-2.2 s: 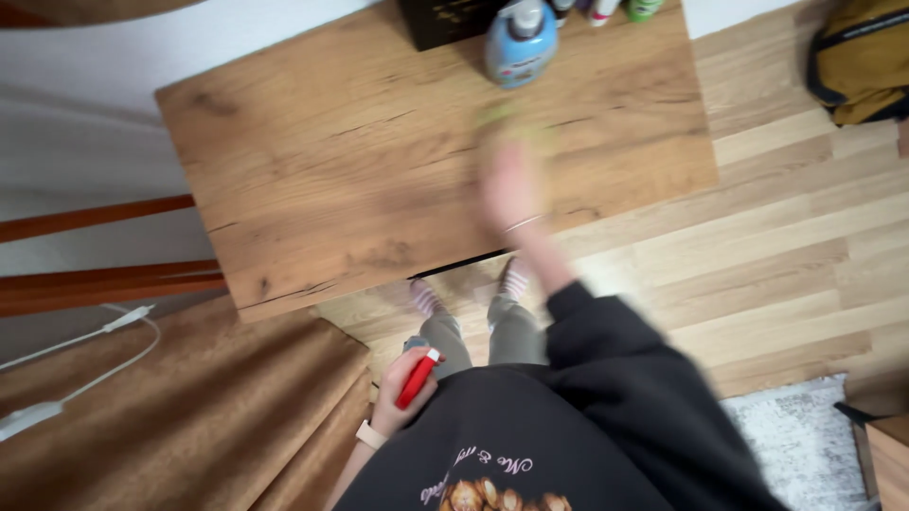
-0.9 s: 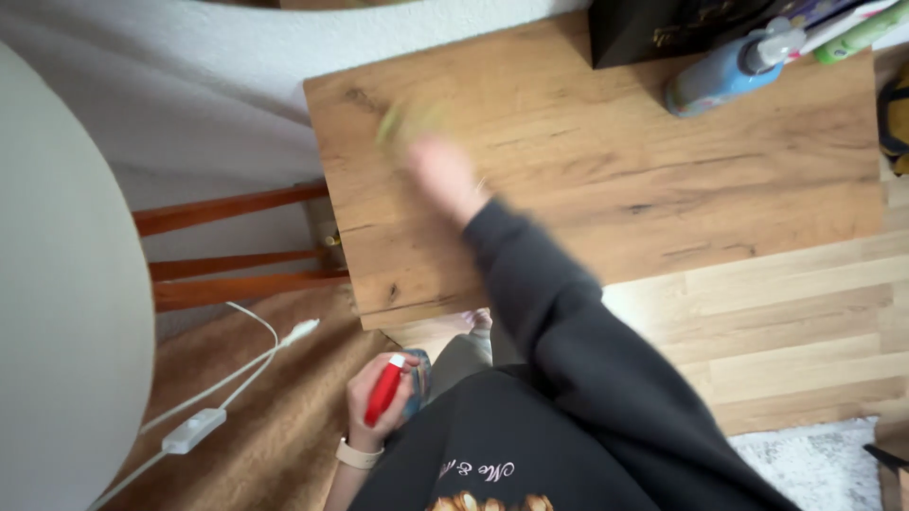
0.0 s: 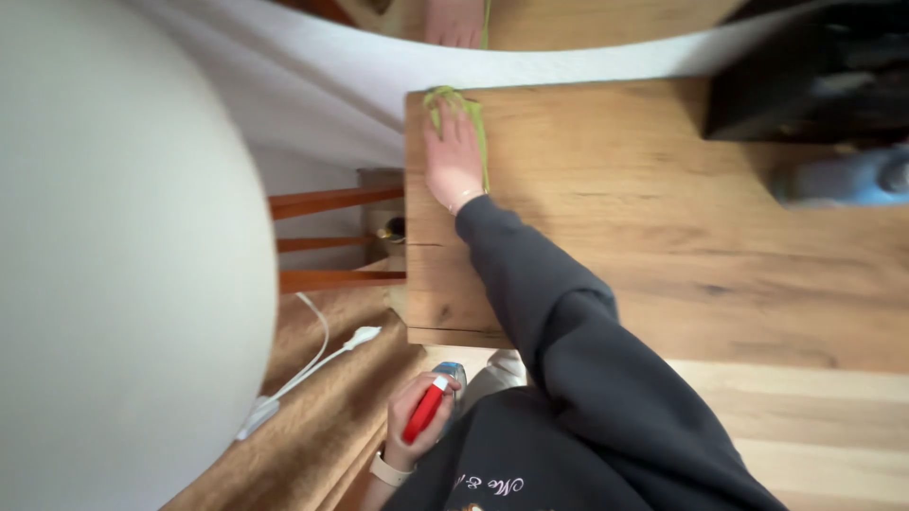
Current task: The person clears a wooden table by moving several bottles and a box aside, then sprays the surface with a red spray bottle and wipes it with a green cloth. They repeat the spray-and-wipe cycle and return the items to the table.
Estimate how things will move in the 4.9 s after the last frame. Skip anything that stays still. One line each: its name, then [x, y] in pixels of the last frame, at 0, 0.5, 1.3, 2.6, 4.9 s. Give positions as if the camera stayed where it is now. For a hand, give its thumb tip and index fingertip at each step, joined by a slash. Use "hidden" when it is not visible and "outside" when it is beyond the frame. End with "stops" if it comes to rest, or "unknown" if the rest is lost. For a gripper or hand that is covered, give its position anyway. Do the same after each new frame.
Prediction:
green cloth: [454, 116] [428, 274] [616, 206] [417, 298] [631, 299]
blue spray bottle with red head: [435, 397] [422, 400] [429, 397] [418, 410] [666, 480]
left hand: [450, 392]/[455, 391] [440, 398]/[443, 395] [445, 398]/[445, 393] [438, 406]/[442, 400] [683, 488]/[686, 480]
right hand: [441, 154]/[426, 115] [416, 305]/[402, 302] [565, 262]/[593, 197] [418, 331]/[403, 328] [622, 327]/[616, 305]

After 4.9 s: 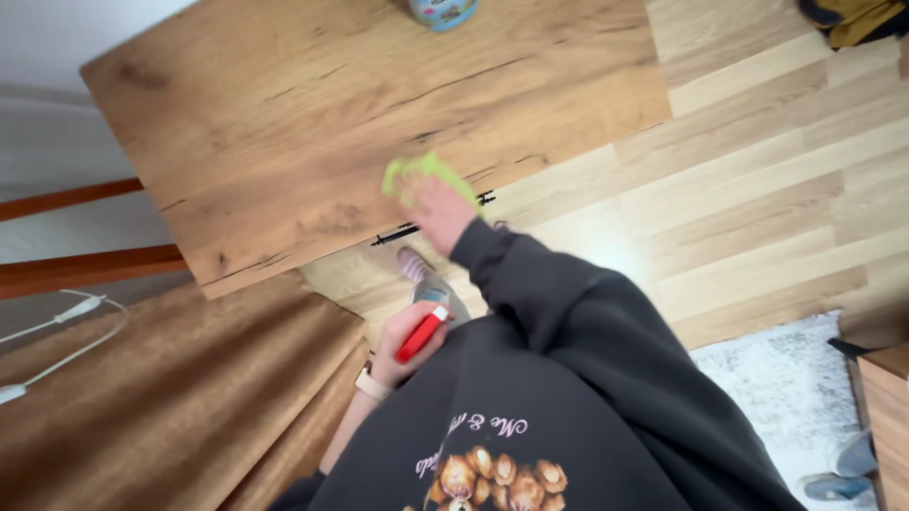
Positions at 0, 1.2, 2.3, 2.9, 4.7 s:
green cloth: [423, 177] [565, 110] [414, 89] [285, 168] [180, 63]
blue spray bottle with red head: [425, 325] [431, 318] [287, 310] [210, 306] [190, 308]
left hand: [446, 327]/[450, 319] [456, 328]/[455, 313] [309, 321]/[311, 304] [232, 305]/[232, 298] [205, 305]/[212, 299]
right hand: [431, 210]/[408, 188] [543, 148]/[537, 137] [417, 131]/[420, 102] [294, 202]/[275, 186] [221, 96]/[185, 70]

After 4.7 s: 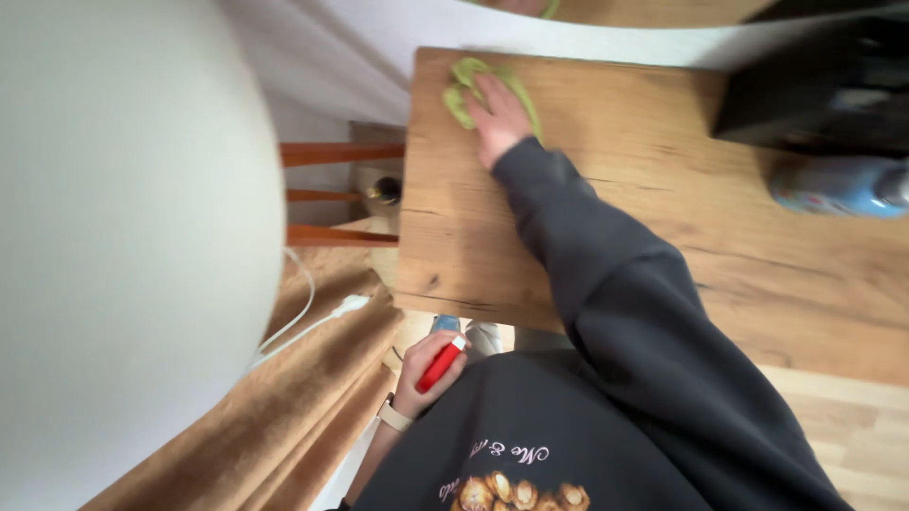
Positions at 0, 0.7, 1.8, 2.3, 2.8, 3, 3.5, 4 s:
green cloth: [483, 94] [459, 275] [700, 186] stops
blue spray bottle with red head: [443, 352] [398, 370] [581, 350] [821, 201] [815, 122] [873, 151] [858, 159] [845, 175]
left hand: [464, 357]/[466, 350] [417, 372]/[418, 364] [607, 340]/[600, 320] [826, 463]/[754, 425] [816, 398]/[777, 406] [658, 180]/[672, 193] [681, 142]/[680, 130] [635, 146]/[664, 142]
right hand: [478, 125]/[465, 92] [468, 281]/[453, 269] [592, 309]/[599, 241] [826, 163]/[865, 170] [831, 107]/outside [771, 180]/[859, 155] [753, 158]/[854, 110] [808, 174]/[903, 155]

